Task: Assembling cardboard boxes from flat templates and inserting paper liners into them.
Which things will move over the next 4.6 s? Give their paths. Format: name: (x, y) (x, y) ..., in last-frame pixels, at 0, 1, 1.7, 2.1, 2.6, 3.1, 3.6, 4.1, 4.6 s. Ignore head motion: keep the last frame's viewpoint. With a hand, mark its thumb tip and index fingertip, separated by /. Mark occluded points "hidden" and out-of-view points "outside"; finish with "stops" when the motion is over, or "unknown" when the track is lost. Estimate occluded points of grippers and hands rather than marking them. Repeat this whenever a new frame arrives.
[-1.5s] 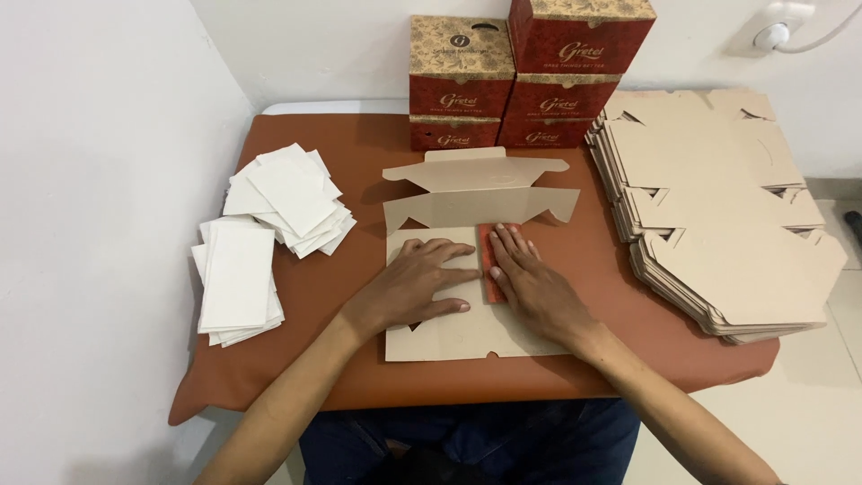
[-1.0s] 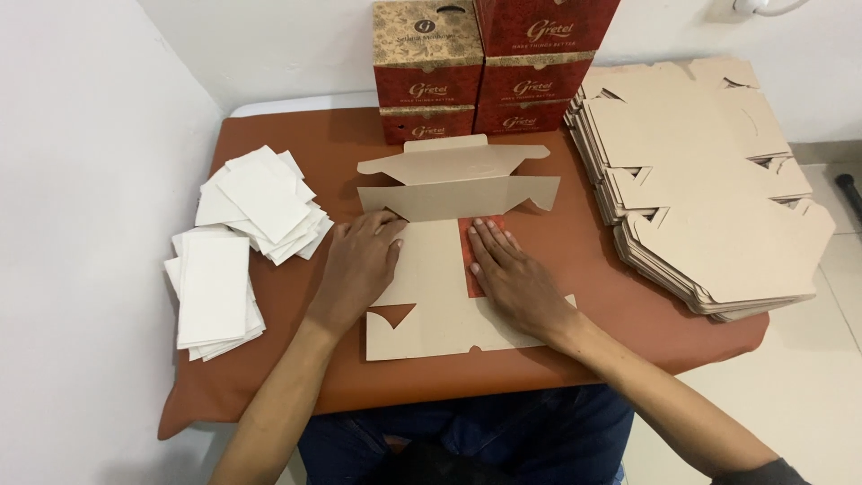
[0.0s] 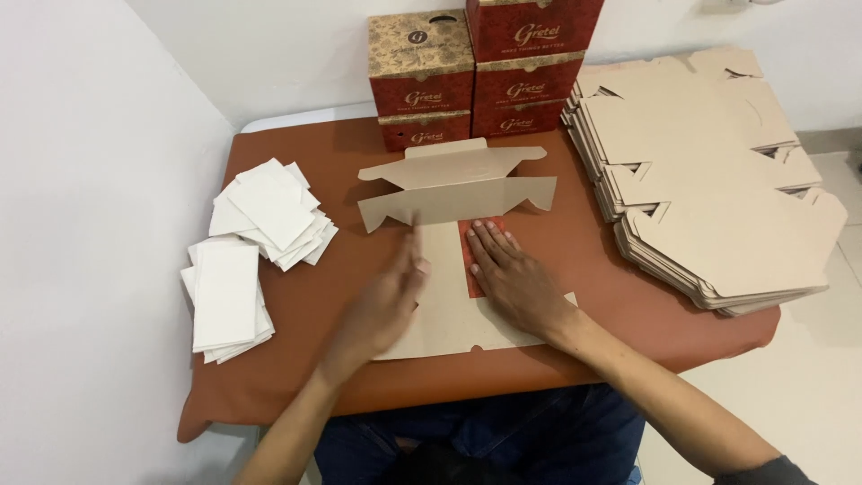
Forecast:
red and gold cardboard box: (455, 251) (459, 248) (458, 260) (490, 235) (518, 217) (519, 216) (504, 210) stops
left hand: (433, 251)/(418, 219) (456, 300)/(432, 243) (395, 281)/(392, 255) (420, 224)/(423, 206) (460, 178)/(464, 176) (385, 273)/(418, 261) (430, 277)/(436, 272) (470, 246)/(471, 241) (483, 244)/(487, 241)
right hand: (473, 263)/(467, 232) (483, 249)/(474, 226) (537, 180)/(514, 178) (574, 253)/(599, 205) (563, 280)/(595, 240) (520, 258)/(512, 244) (512, 246)/(500, 248) stops

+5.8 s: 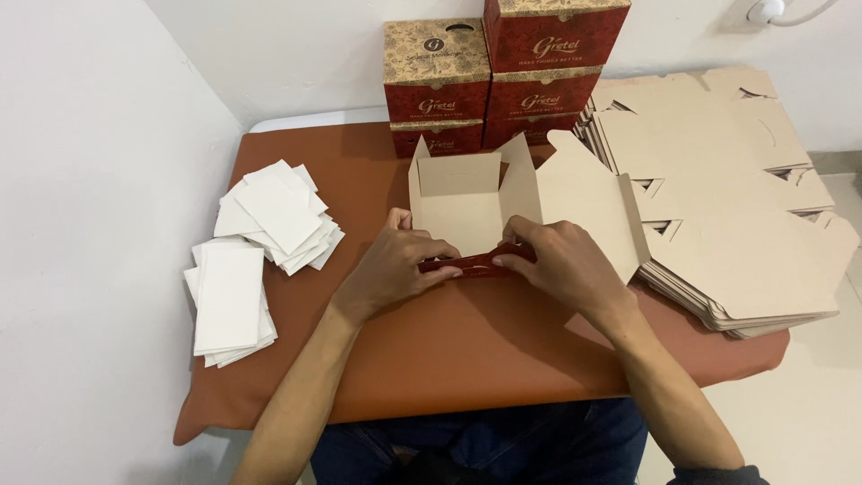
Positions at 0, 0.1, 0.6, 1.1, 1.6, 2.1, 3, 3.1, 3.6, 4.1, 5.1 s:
red and gold cardboard box: (488, 216) (485, 215) (477, 214) (475, 212) (478, 219) (473, 263) (459, 234) (460, 235) (471, 227) (464, 214) (465, 214)
left hand: (458, 272)/(457, 261) (460, 273)/(460, 262) (456, 269)/(461, 262) (458, 274)/(462, 260) (432, 252)/(452, 241) (395, 222)/(413, 206) (454, 283)/(451, 283) (458, 276)/(452, 276) (485, 269)/(480, 265) (479, 264)/(491, 244) (477, 267)/(507, 214)
right hand: (502, 260)/(511, 250) (501, 261)/(502, 245) (486, 274)/(489, 260) (473, 269)/(478, 263) (466, 275)/(459, 266) (512, 284)/(514, 289) (485, 185)/(470, 192) (511, 187)/(482, 200) (572, 279)/(545, 276) (531, 248)/(517, 231) (517, 252)/(512, 238)

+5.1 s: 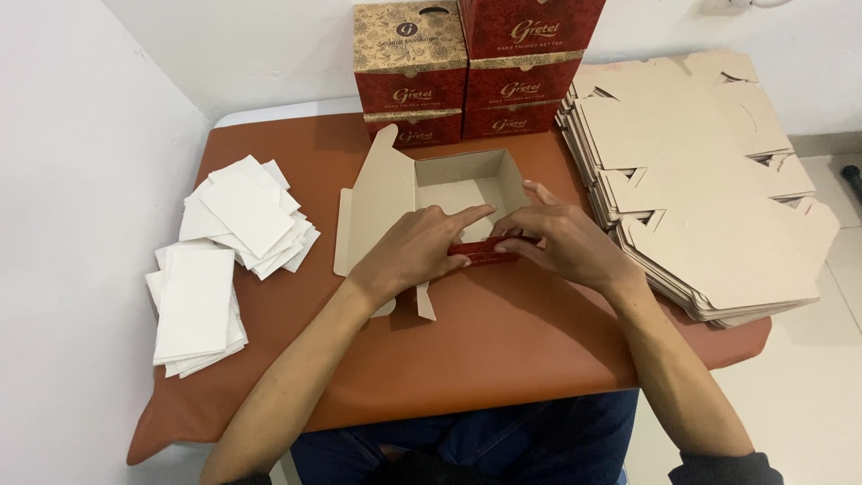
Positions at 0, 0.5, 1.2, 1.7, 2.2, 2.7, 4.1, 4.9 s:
red and gold cardboard box: (444, 209) (444, 208) (437, 211) (444, 206) (447, 206) (455, 200) (474, 230) (474, 244)
left hand: (459, 264)/(488, 208) (474, 254)/(491, 201) (445, 249)/(435, 250) (431, 272)/(438, 237) (442, 246)/(444, 242) (462, 248)/(463, 241) (459, 289)/(459, 290) (478, 337)/(474, 292)
right hand: (499, 248)/(494, 233) (489, 252)/(493, 240) (487, 257)/(487, 243) (494, 250)/(492, 238) (494, 253)/(490, 241) (494, 254)/(492, 241) (524, 197)/(521, 169) (517, 213)/(516, 195)

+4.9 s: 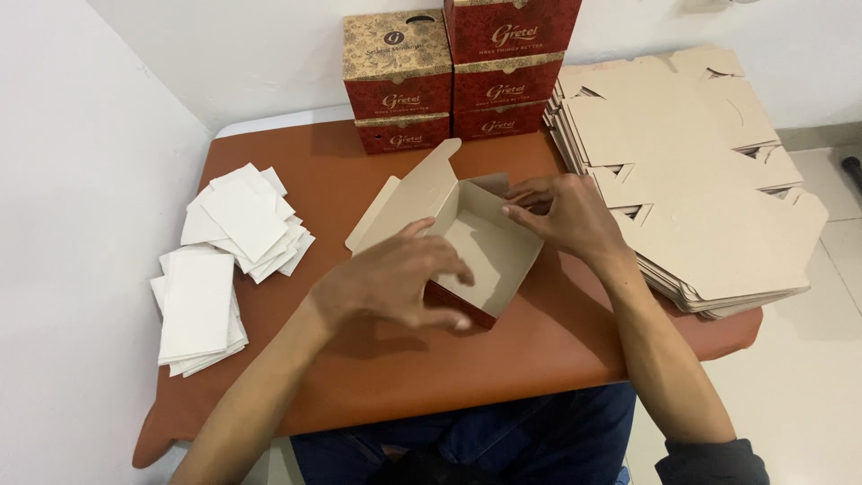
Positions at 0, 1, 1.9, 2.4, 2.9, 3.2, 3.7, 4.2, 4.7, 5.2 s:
red and gold cardboard box: (465, 242) (460, 248) (462, 253) (442, 248) (438, 246) (455, 235) (463, 241) stops
left hand: (467, 332)/(465, 289) (484, 208)/(503, 200) (474, 212)/(518, 154) (362, 204)/(358, 172) (394, 238)/(362, 183) (411, 226)/(382, 177) (395, 238)/(362, 184) (226, 242)/(216, 235) (221, 201)/(210, 202) (233, 204)/(212, 198)
right hand: (505, 212)/(504, 194) (512, 221)/(512, 209) (510, 217)/(502, 209) (481, 244)/(493, 230) (479, 256)/(496, 263) (496, 241)/(514, 251) (517, 216)/(540, 231) (370, 220)/(380, 208) (289, 222)/(295, 208) (266, 237)/(284, 216)

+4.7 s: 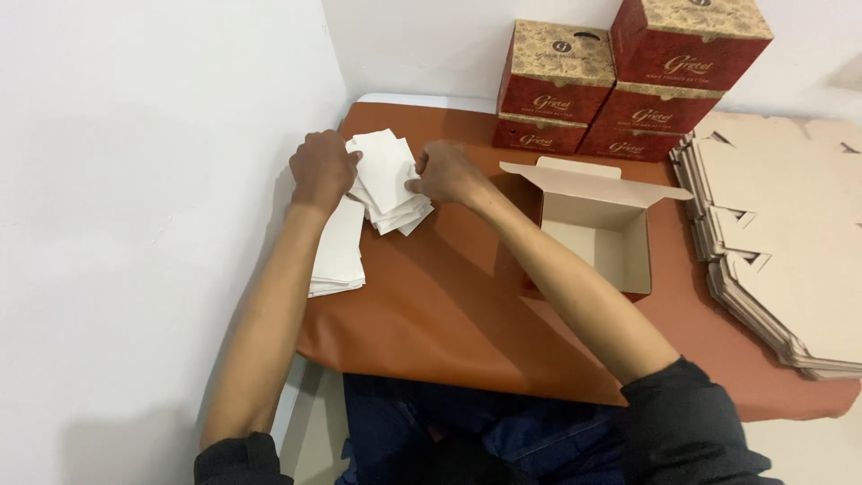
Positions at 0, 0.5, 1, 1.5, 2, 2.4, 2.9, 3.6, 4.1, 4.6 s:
red and gold cardboard box: (594, 236) (594, 236) (594, 236) (594, 236) (594, 236) (594, 236) (594, 236) (579, 235) (601, 208) (599, 200)
white paper liner: (382, 172) (378, 172) (370, 167) (371, 156) (533, 166) (660, 215) (683, 231) (716, 196) stops
left hand: (349, 156)/(339, 155) (362, 160)/(344, 150) (357, 156)/(350, 142) (355, 146)/(345, 124) (462, 168)/(455, 165) (545, 225)/(536, 208) (547, 227)/(537, 194) (515, 160)/(509, 151) (513, 163)/(517, 142) (515, 165)/(519, 176)
right hand: (412, 188)/(419, 177) (392, 196)/(410, 181) (388, 184)/(404, 175) (400, 169)/(402, 159) (550, 162)/(551, 137) (631, 215)/(628, 199) (623, 225)/(618, 207) (650, 197)/(655, 181) (660, 165)/(675, 140) (662, 187)/(673, 157)

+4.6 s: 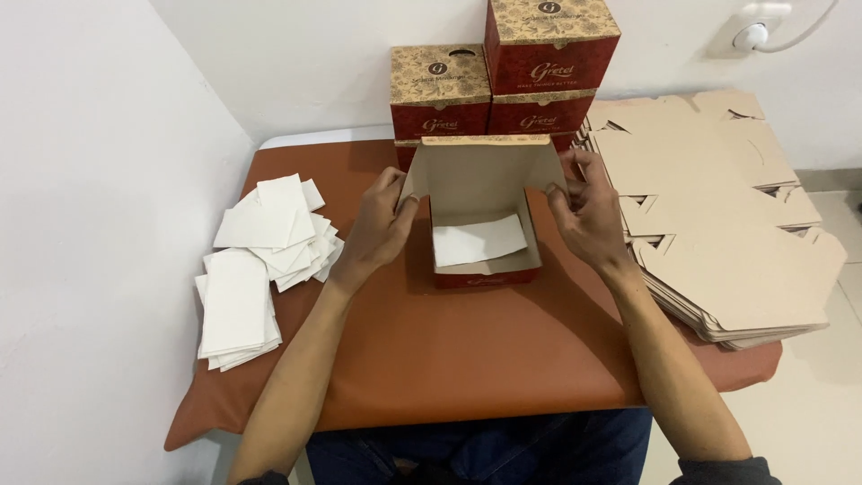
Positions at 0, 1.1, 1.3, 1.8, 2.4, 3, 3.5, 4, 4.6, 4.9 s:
left hand: (410, 196)/(419, 204) (429, 230)/(421, 187) (437, 247)/(428, 187) (429, 253)/(431, 192) (430, 220)/(441, 189) (443, 266)/(453, 216) (441, 273)/(455, 229) (440, 259)/(449, 228) (443, 263)/(452, 225) (437, 284)/(451, 224)
right hand: (557, 191)/(559, 162) (529, 217)/(517, 152) (524, 232)/(505, 173) (525, 237)/(505, 181) (520, 250)/(490, 193) (522, 270)/(499, 198) (518, 260)/(495, 197) (513, 242)/(494, 199) (510, 253)/(492, 205) (512, 257)/(494, 203)

